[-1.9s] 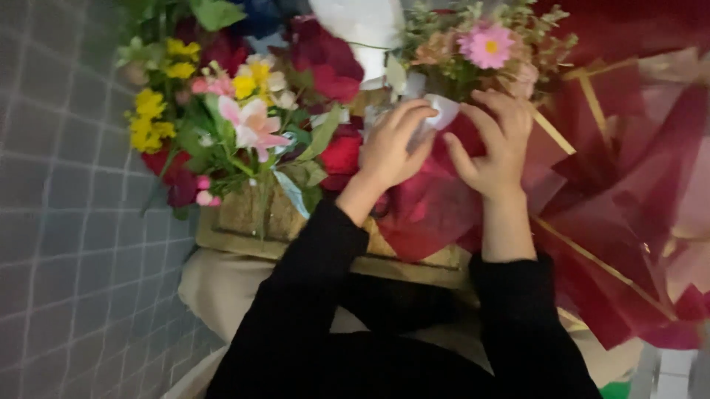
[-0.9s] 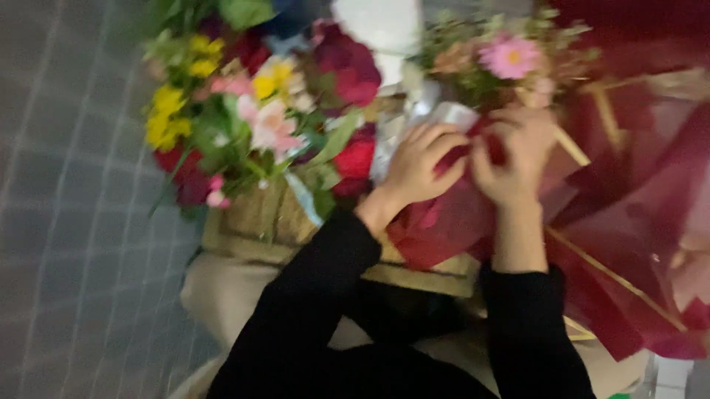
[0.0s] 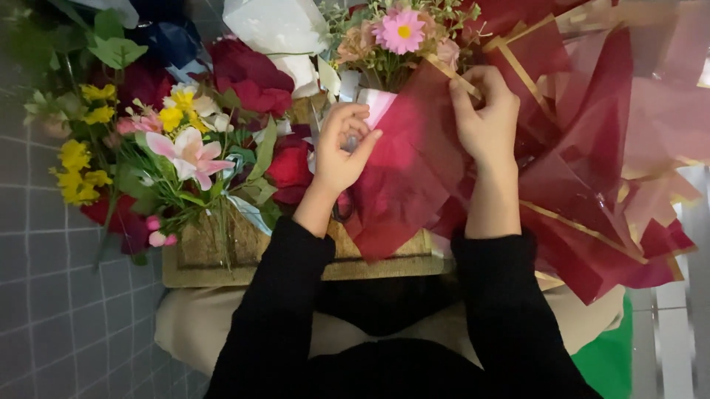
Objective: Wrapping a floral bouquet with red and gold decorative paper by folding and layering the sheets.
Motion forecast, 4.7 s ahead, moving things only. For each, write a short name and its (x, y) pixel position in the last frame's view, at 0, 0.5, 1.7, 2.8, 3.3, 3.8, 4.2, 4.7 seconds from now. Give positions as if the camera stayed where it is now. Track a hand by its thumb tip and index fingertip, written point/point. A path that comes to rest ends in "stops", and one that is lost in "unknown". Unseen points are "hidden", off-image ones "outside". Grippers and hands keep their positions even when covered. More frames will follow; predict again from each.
translucent red wrapping sheet with gold edge: (416, 161) (443, 146) (381, 104) (377, 74) (379, 75) (380, 79) (385, 84) (397, 81)
left hand: (376, 134)/(366, 110) (376, 143)/(375, 145) (304, 113)/(320, 116) (319, 116)/(322, 114) (327, 112)/(332, 123) (329, 117)/(326, 119) (328, 117)/(328, 116) (341, 140)/(348, 116)
right hand: (457, 87)/(463, 81) (522, 72)/(513, 76) (427, 97)/(433, 128) (422, 107)/(415, 117) (427, 95)/(424, 124) (435, 94)/(434, 129) (437, 92)/(436, 127) (441, 90)/(443, 116)

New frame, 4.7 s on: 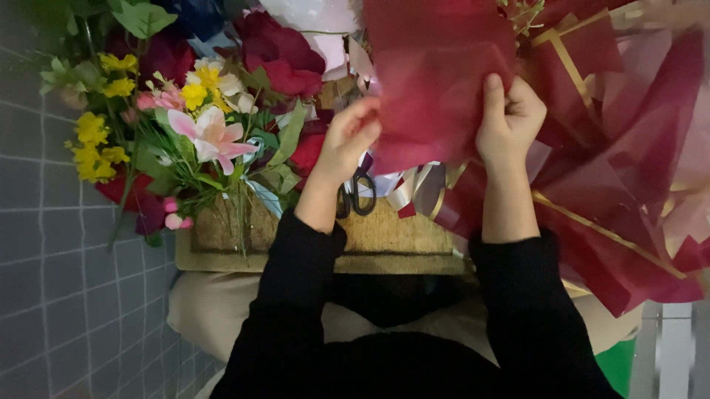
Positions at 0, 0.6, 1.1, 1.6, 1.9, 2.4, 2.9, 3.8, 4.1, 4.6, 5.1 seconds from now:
translucent red wrapping sheet with gold edge: (440, 67) (423, 62) (426, 62) (420, 68) (420, 88) (426, 116) (424, 119) (424, 120) (424, 120) (420, 111) (422, 114)
left hand: (380, 127)/(389, 101) (391, 123)/(394, 123) (393, 129)/(396, 114) (399, 140)/(398, 125) (388, 109)/(387, 86) (386, 104)/(390, 90) (354, 93)/(372, 125) (381, 114)/(385, 126) (386, 118)/(384, 133) (365, 101)/(360, 129) (367, 104)/(363, 134)
right hand: (493, 80)/(491, 108) (452, 114)/(467, 69) (451, 120)/(470, 73) (465, 106)/(483, 84) (459, 102)/(464, 95) (470, 91)/(469, 88) (478, 84)/(479, 91) (467, 96)/(466, 85) (467, 93)/(463, 87) (473, 94)/(475, 130) (480, 87)/(494, 129)

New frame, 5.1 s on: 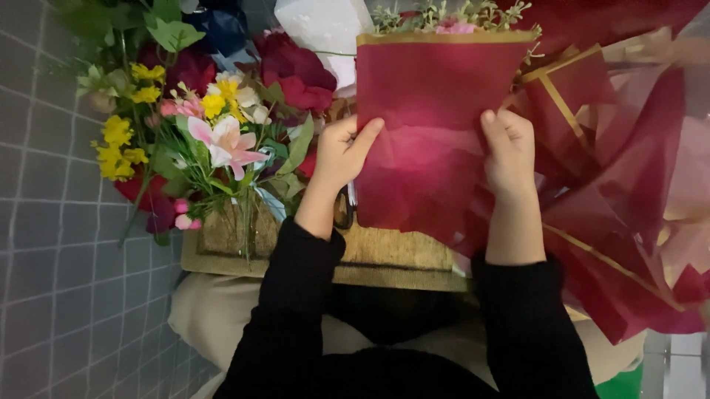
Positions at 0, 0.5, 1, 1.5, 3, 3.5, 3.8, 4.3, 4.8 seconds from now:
translucent red wrapping sheet with gold edge: (430, 133) (432, 130) (436, 127) (425, 123) (439, 112) (429, 99) (435, 115) (433, 119) (438, 100)
left hand: (379, 121)/(374, 150) (371, 117)/(366, 152) (380, 114)/(370, 146) (372, 110)/(365, 143) (391, 124)/(374, 151) (381, 116)/(387, 126) (384, 121)/(388, 142) (381, 124)/(383, 148) (391, 122)/(393, 117)
right hand: (487, 110)/(500, 150) (491, 107)/(509, 151) (483, 119)/(490, 151) (473, 113)/(480, 151) (482, 108)/(488, 144) (465, 120)/(460, 136) (481, 121)/(485, 146) (485, 125)/(483, 145) (481, 121)/(468, 127)

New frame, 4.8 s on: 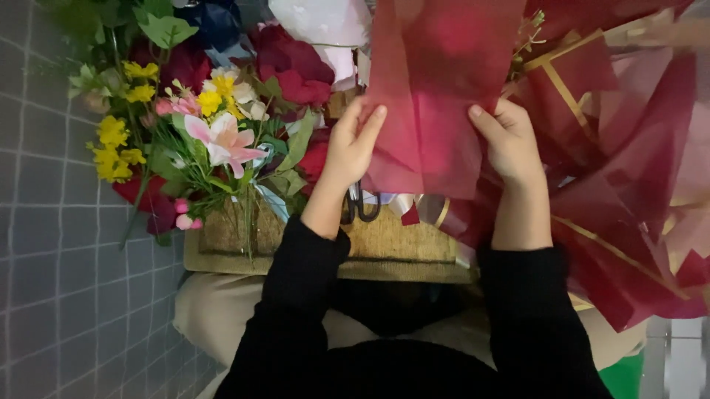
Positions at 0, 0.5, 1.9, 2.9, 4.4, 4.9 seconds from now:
translucent red wrapping sheet with gold edge: (435, 86) (429, 88) (388, 53) (397, 61) (465, 52) (454, 17)
left hand: (387, 110)/(389, 106) (379, 103)/(381, 135) (374, 110)/(375, 107) (351, 96)/(374, 89) (359, 105)/(377, 124) (374, 111)/(383, 109)
right hand: (478, 107)/(465, 114) (471, 107)/(463, 122) (460, 117)/(460, 119) (444, 154)/(444, 144) (644, 80)/(608, 57) (426, 159)/(413, 111)

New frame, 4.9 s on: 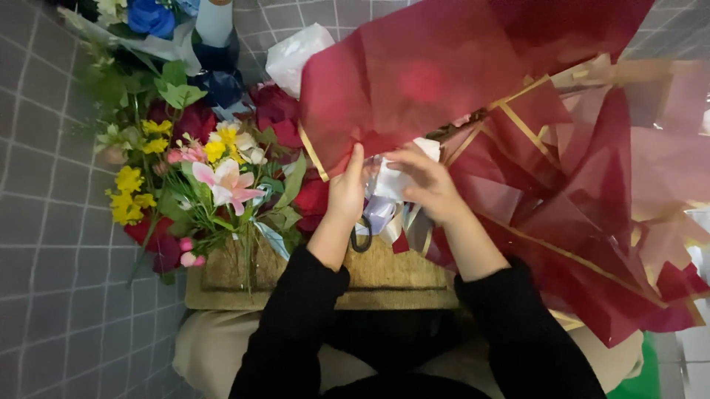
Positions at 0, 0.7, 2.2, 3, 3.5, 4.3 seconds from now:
translucent red wrapping sheet with gold edge: (416, 80) (422, 98) (366, 77) (430, 103) (420, 106) (415, 108)
left hand: (356, 158)/(364, 156) (362, 160)/(359, 148) (308, 146)/(305, 144) (337, 163)/(346, 150) (370, 171)/(366, 156) (348, 156)/(346, 152)
right hand: (399, 195)/(386, 156) (408, 179)/(419, 127) (436, 147)/(437, 150) (374, 198)/(409, 131) (381, 197)/(402, 142) (456, 148)/(469, 107)

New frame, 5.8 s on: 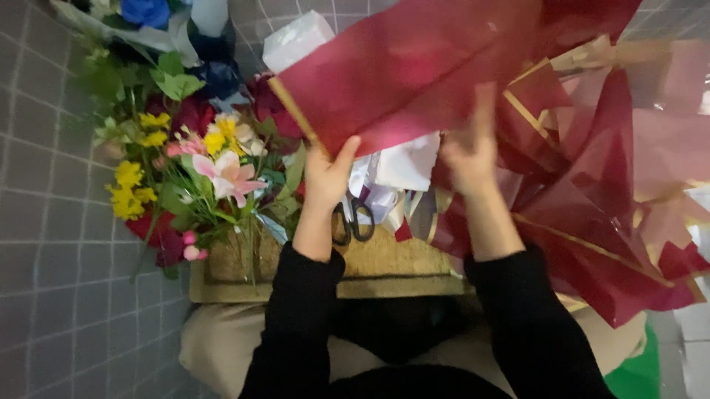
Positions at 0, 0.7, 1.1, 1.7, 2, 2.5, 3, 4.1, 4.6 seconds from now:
translucent red wrapping sheet with gold edge: (410, 75) (421, 76) (413, 78) (387, 186) (387, 158) (404, 130) (407, 123) (404, 116) (401, 119)
left hand: (354, 141)/(345, 122) (347, 134)/(343, 130) (315, 129)/(314, 119) (322, 151)/(321, 123) (342, 136)/(307, 106) (357, 140)/(365, 147) (359, 138)/(366, 149) (358, 136)/(364, 143) (352, 133)/(363, 140)
right hand: (443, 150)/(486, 89) (496, 132)/(473, 80) (548, 118)/(518, 70) (483, 163)/(446, 97) (407, 164)/(404, 145) (420, 133)/(424, 134) (427, 123)/(429, 127) (444, 115)/(444, 125) (440, 121)/(443, 140)

